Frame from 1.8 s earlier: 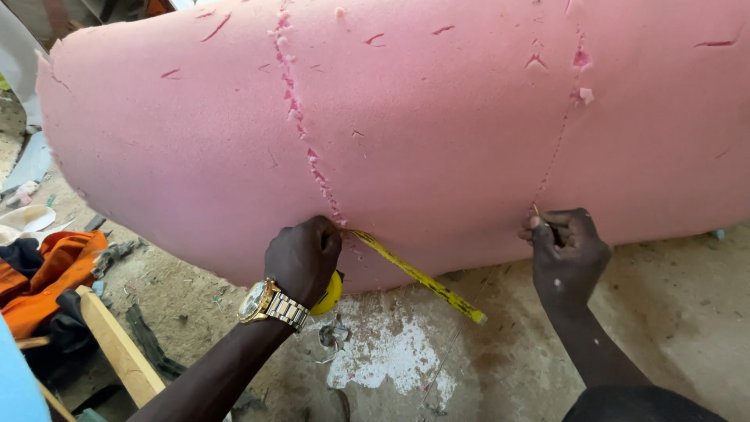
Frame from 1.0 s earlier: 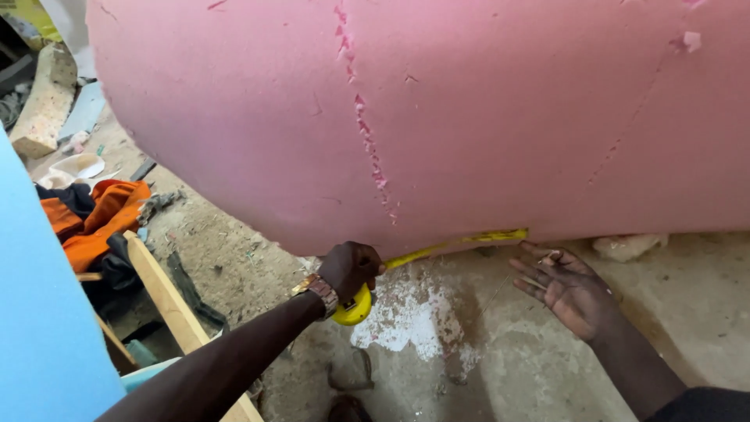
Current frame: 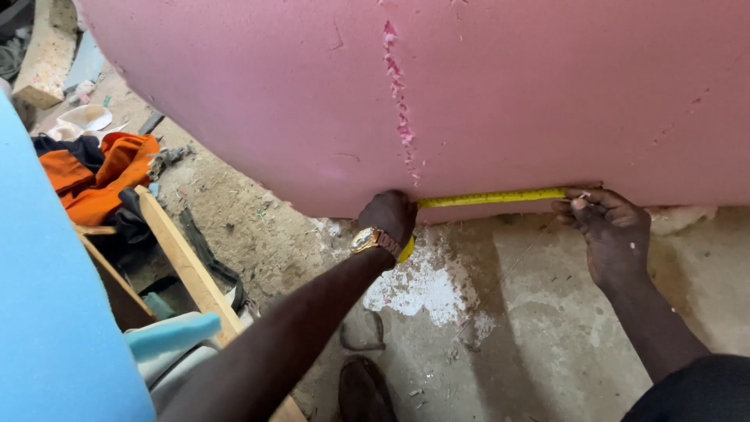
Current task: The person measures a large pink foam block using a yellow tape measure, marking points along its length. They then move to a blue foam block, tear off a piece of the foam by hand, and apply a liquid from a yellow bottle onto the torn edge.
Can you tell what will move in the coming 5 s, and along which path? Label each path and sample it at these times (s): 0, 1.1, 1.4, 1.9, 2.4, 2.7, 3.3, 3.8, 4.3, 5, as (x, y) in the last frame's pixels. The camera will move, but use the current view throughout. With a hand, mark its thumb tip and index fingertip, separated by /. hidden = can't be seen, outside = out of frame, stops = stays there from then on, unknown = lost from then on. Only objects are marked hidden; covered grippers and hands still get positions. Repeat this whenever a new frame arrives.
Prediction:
yellow tape measure: (404, 250) (417, 246) (420, 247) (419, 247) (418, 247) (419, 246) (412, 248) (402, 258) (401, 267) (429, 254)
small thin marking stick: (582, 196) (611, 220) (601, 204) (603, 203) (606, 203) (608, 202) (642, 163) (619, 183) hidden hidden
left hand: (411, 204)/(409, 217) (423, 202)/(417, 210) (424, 203)/(420, 214) (423, 203)/(420, 211) (425, 201)/(422, 212) (421, 203)/(419, 213) (423, 204)/(420, 215) (417, 218)/(411, 224) (422, 232)/(422, 231) (427, 227)/(421, 230)
right hand: (571, 201)/(573, 191) (602, 219)/(605, 210) (602, 211)/(601, 205) (576, 223)/(574, 213) (577, 212)/(577, 206) (606, 206)/(603, 205) (644, 166)/(639, 164) (620, 179)/(617, 182) (579, 230)/(575, 221) (566, 217)/(570, 217)

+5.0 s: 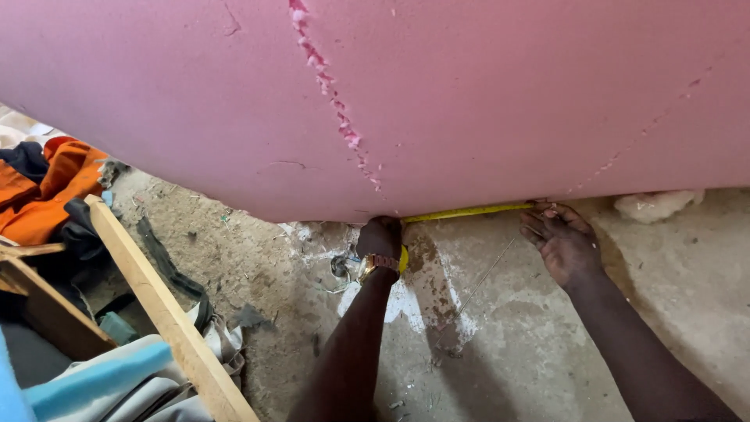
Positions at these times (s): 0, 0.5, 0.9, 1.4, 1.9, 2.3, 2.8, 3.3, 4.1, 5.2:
yellow tape measure: (402, 259) (407, 256) (407, 257) (411, 257) (411, 256) (411, 255) (410, 256) (409, 258) (409, 274) (403, 296)
left hand: (398, 230)/(392, 233) (408, 227)/(391, 228) (406, 232)/(393, 231) (414, 222)/(396, 227) (415, 237)/(396, 228) (412, 219)/(397, 226) (411, 231)/(396, 220) (415, 224)/(401, 234) (415, 245)/(408, 255) (418, 265)/(431, 265)
right hand: (546, 212)/(551, 211) (539, 213)/(542, 211) (538, 222)/(537, 217) (543, 213)/(565, 210) (538, 215)/(557, 211) (546, 208)/(559, 205) (551, 209)/(549, 207) (564, 203)/(565, 202) (571, 214)/(571, 216) (657, 230)/(644, 220)

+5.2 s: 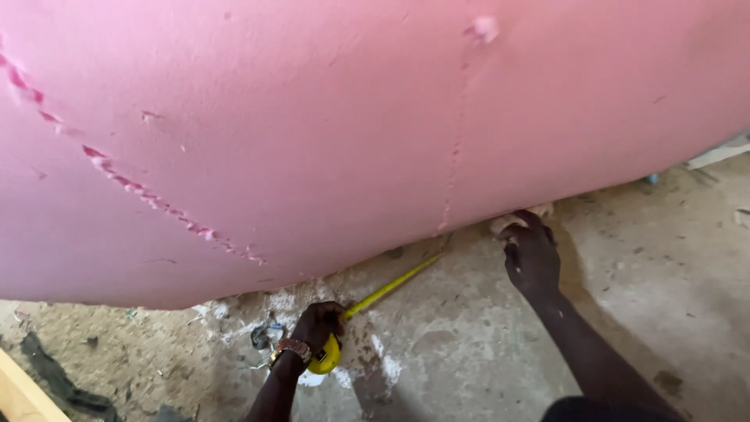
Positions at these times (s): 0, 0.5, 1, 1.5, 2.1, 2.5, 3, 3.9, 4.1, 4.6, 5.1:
yellow tape measure: (325, 354) (407, 295) (398, 85) outside outside (338, 18) outside outside (338, 8) stops
left hand: (334, 319)/(348, 316) (465, 253)/(472, 253) outside outside outside outside outside outside outside outside outside
right hand: (512, 247)/(501, 241) (623, 270)/(622, 249) outside outside outside outside outside outside outside outside outside

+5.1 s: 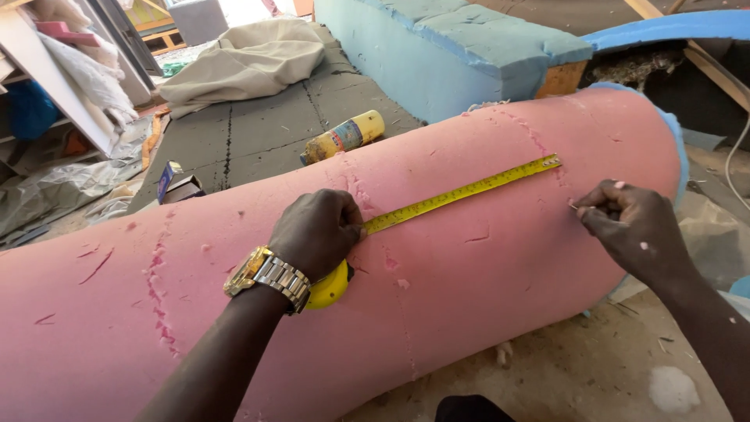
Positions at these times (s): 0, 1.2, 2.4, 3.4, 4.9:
yellow tape measure: (328, 287) (330, 321) (368, 344) (366, 347) (403, 364)
small thin marking stick: (574, 207) (569, 204) (573, 235) (596, 224) (604, 211)
left hand: (349, 233)/(352, 233) (367, 267)/(365, 262) (367, 262)/(363, 275) (371, 272)/(365, 278) (383, 304)/(382, 309)
right hand: (585, 212)/(579, 215) (585, 208)/(571, 204) (583, 240)/(579, 244) (600, 230)/(596, 224) (599, 214)/(600, 215)

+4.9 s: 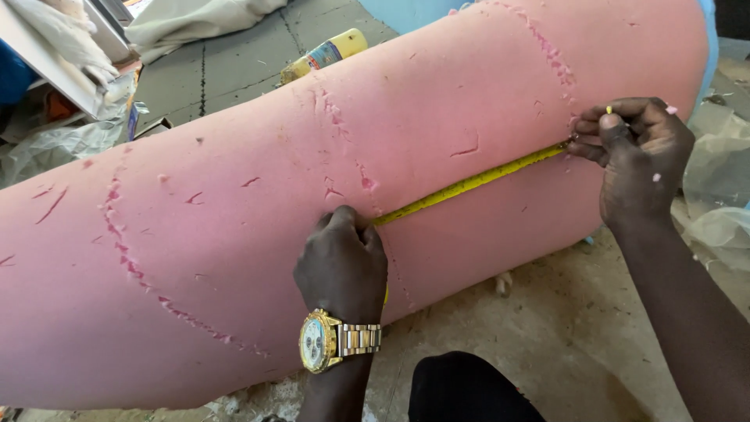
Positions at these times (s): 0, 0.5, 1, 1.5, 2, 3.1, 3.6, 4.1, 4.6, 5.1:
yellow tape measure: (386, 293) (389, 298) (389, 235) (392, 241) (389, 244) (390, 245) (392, 245) (392, 248) (400, 268) (405, 324)
small thin marking stick: (609, 111) (581, 169) (578, 159) (579, 162) (580, 190) (568, 181) (571, 190) (572, 211) (574, 190) (581, 206)
left hand: (361, 233)/(360, 238) (364, 238)/(367, 243) (365, 247)/(367, 255) (370, 257)/(372, 262) (370, 260)/(372, 264) (370, 260)/(372, 262) (371, 260)/(373, 265) (373, 264)/(375, 269) (382, 280)/(385, 283) (383, 281)/(385, 285)
right hand: (603, 116)/(604, 117) (582, 173)/(585, 173) (579, 160)/(582, 158) (577, 162)/(582, 165) (584, 191)/(586, 190) (577, 190)/(571, 182) (573, 193)/(576, 194) (568, 214)/(567, 198) (567, 188)/(565, 189) (572, 205)/(571, 206)

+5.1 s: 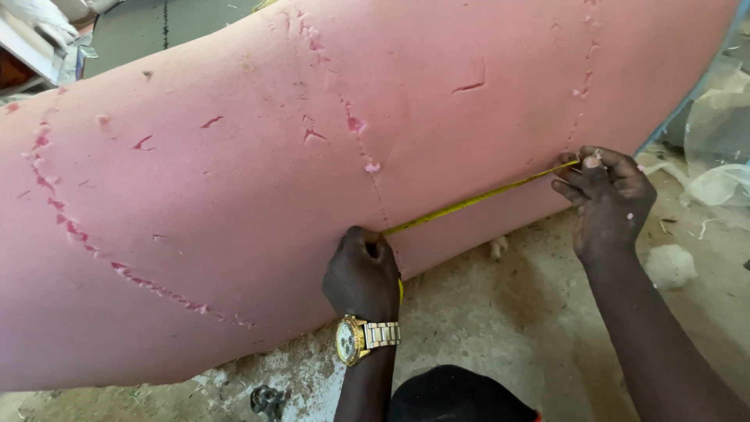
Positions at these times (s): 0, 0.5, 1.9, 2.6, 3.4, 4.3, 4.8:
yellow tape measure: (401, 288) (404, 291) (410, 301) (409, 301) (410, 316) (420, 311) (423, 309)
small thin marking stick: (596, 154) (578, 167) (565, 181) (548, 206) (565, 190) (546, 207) (552, 205)
left hand: (376, 243)/(379, 248) (381, 247)/(382, 250) (387, 256)/(387, 260) (385, 256)/(386, 255) (393, 273)/(393, 276) (400, 275)/(399, 279) (404, 276)/(402, 278)
right hand: (588, 152)/(585, 154) (577, 172)/(574, 169) (565, 184)/(564, 185) (550, 209)/(541, 208) (558, 191)/(567, 192) (548, 208)/(546, 204) (554, 209)/(551, 204)

